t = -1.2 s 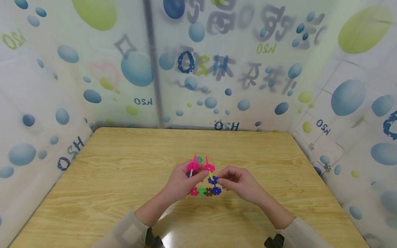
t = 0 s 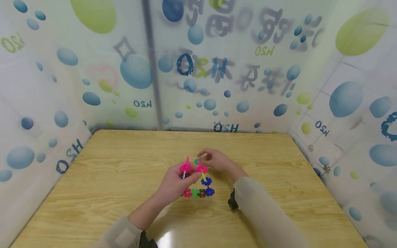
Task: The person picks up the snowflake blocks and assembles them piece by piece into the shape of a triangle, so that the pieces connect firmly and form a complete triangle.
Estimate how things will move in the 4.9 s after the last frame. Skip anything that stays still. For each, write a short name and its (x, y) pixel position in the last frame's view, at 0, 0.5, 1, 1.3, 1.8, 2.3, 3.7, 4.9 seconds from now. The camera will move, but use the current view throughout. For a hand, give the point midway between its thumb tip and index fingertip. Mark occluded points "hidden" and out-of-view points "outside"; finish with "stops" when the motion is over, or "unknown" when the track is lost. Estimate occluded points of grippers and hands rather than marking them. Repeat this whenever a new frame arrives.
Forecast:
multicolored snowflake block assembly: (196, 181) (196, 181) (201, 185) (206, 187) (208, 188) (209, 189) (210, 189) (208, 181)
teal green snowflake block: (197, 162) (199, 162) (211, 156) (213, 158) (211, 163) (210, 164) (210, 166) (208, 159)
left hand: (197, 174) (197, 174) (204, 179) (210, 181) (212, 181) (212, 183) (214, 181) (204, 171)
right hand: (196, 160) (197, 162) (209, 156) (211, 156) (208, 161) (207, 163) (208, 165) (213, 172)

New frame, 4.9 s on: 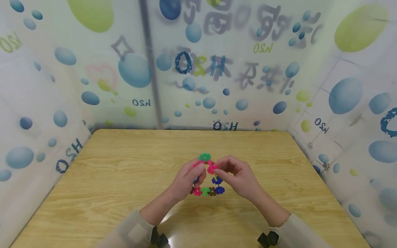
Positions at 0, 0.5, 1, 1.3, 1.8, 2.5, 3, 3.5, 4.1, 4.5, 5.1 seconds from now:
multicolored snowflake block assembly: (207, 180) (207, 180) (208, 181) (208, 180) (210, 181) (211, 184) (209, 183) (214, 174) (215, 171) (212, 167) (211, 164)
teal green snowflake block: (205, 157) (207, 159) (207, 162) (208, 162) (209, 158) (210, 157) (209, 158) (217, 147) (218, 144) (214, 139) (213, 137)
left hand: (202, 170) (197, 170) (198, 170) (203, 165) (205, 159) (204, 154) (204, 154) (199, 168) (202, 175) (200, 171) (197, 164)
right hand: (212, 170) (210, 171) (209, 172) (209, 172) (212, 169) (212, 168) (211, 168) (218, 158) (220, 156) (223, 160) (220, 167)

